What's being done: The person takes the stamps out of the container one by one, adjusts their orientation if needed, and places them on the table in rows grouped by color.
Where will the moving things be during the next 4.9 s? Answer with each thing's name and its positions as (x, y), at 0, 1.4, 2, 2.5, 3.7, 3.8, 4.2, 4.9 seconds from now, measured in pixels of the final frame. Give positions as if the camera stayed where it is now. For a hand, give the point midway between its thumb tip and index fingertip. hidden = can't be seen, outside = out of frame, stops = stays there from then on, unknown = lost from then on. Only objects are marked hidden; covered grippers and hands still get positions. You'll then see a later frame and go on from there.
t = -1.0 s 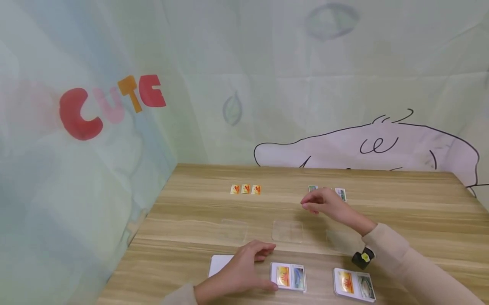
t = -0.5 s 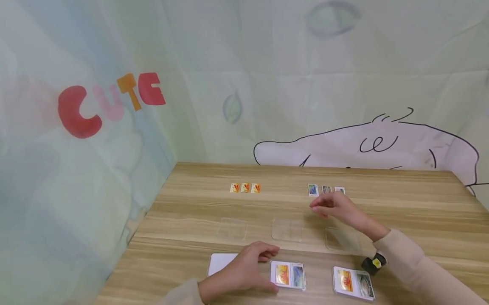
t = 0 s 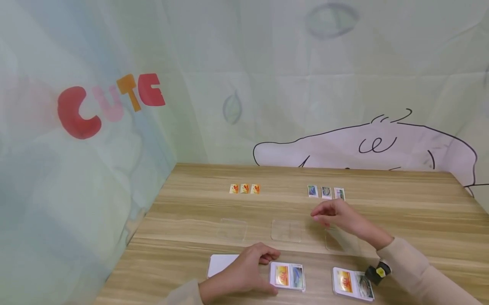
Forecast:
right hand: (303, 216) (299, 236) (296, 244) (296, 247) (291, 255) (290, 256) (289, 257) (287, 261)

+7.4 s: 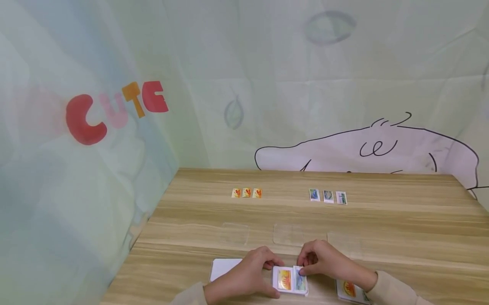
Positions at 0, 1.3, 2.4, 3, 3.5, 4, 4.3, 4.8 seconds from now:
blue-green landscape stamp: (300, 280) (302, 279) (303, 278) (302, 274) (305, 271) (309, 267) (311, 265) (312, 262)
right hand: (287, 266) (288, 265) (290, 263) (292, 260) (296, 258) (300, 254) (301, 252) (302, 249)

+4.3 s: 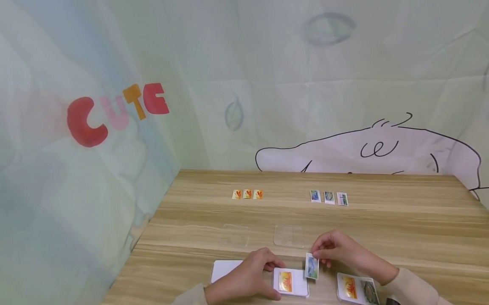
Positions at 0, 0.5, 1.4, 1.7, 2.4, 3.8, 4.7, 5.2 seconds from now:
blue-green landscape stamp: (312, 266) (313, 264) (317, 260) (319, 258) (324, 253) (333, 246) (341, 240) (343, 236)
right hand: (302, 253) (303, 251) (308, 247) (311, 245) (315, 242) (326, 234) (332, 229) (335, 226)

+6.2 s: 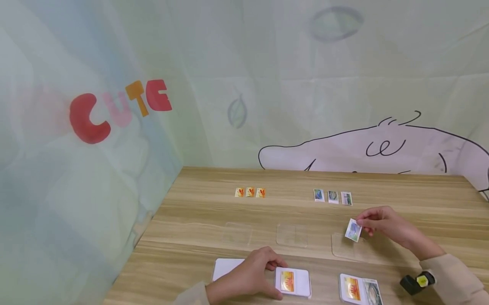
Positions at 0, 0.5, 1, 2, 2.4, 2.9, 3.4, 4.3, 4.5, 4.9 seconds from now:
blue-green landscape stamp: (354, 230) (355, 229) (357, 228) (360, 220) (362, 218) (363, 215) (364, 213) stops
right hand: (346, 221) (347, 219) (349, 219) (351, 214) (353, 212) (355, 208) (357, 206) stops

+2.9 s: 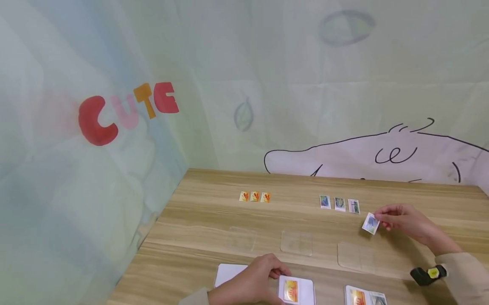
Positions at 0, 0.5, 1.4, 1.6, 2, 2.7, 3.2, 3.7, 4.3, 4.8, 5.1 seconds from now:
blue-green landscape stamp: (371, 224) (372, 221) (373, 220) (373, 220) (373, 220) (375, 220) (374, 219) (374, 217) (375, 217) stops
right hand: (363, 217) (364, 214) (366, 213) (366, 213) (366, 213) (368, 213) (366, 212) (365, 210) (366, 210) stops

